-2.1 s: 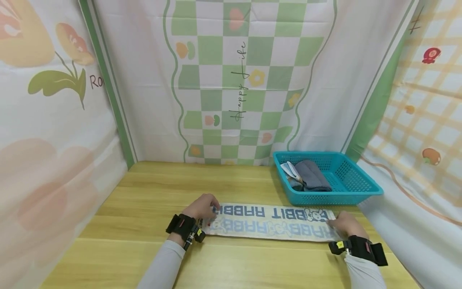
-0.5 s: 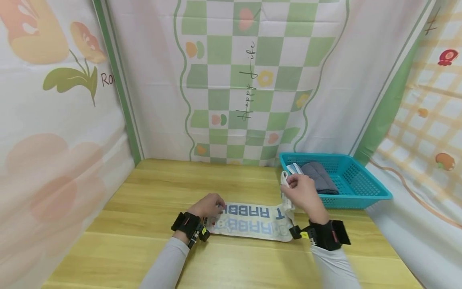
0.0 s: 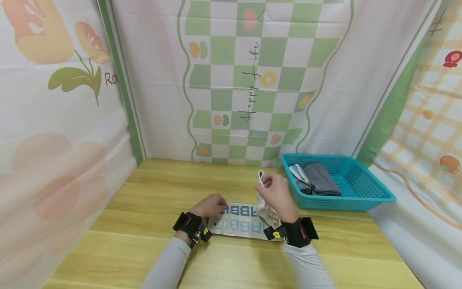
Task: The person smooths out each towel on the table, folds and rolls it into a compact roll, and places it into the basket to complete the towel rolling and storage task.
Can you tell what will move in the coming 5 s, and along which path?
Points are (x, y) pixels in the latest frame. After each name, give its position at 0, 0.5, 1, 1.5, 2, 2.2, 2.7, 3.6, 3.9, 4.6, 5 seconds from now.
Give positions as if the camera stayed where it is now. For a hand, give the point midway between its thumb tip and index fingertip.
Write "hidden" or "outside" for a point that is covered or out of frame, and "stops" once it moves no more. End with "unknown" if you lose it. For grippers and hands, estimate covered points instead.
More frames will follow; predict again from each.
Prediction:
white towel with RABBIT lettering: (251, 219) (244, 219) (239, 219) (241, 218) (241, 211) (238, 210) (235, 217) (234, 214) (237, 209) (244, 203) (244, 207)
left hand: (235, 210) (237, 206) (245, 195) (244, 195) (233, 181) (228, 183) (217, 202) (238, 222) (242, 216) (251, 230) (241, 215)
right hand: (269, 187) (255, 189) (244, 192) (239, 199) (254, 196) (257, 200) (262, 210) (263, 216) (262, 219) (256, 223) (262, 218)

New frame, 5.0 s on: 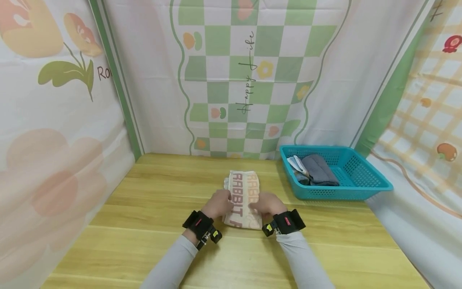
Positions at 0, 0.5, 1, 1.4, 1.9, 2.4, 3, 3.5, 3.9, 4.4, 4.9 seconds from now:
white towel with RABBIT lettering: (243, 199) (243, 200) (242, 202) (240, 204) (242, 200) (238, 213) (240, 208) (239, 201) (239, 201) (239, 198) (240, 195)
left hand: (239, 207) (237, 202) (238, 197) (237, 199) (237, 197) (235, 217) (244, 220) (243, 212) (241, 222) (242, 224) (243, 214)
right hand: (261, 209) (262, 204) (265, 204) (262, 206) (262, 194) (262, 209) (254, 212) (253, 206) (251, 224) (251, 218) (252, 210)

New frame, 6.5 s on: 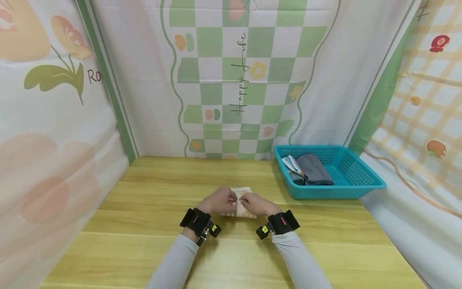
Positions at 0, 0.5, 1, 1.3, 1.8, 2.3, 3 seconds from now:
white towel with RABBIT lettering: (240, 202) (238, 204) (237, 205) (239, 210) (228, 212) (224, 205) hidden
left hand: (245, 207) (244, 205) (243, 205) (244, 215) (241, 200) (230, 190) unknown
right hand: (249, 206) (247, 202) (245, 200) (247, 199) (243, 210) (241, 212) unknown

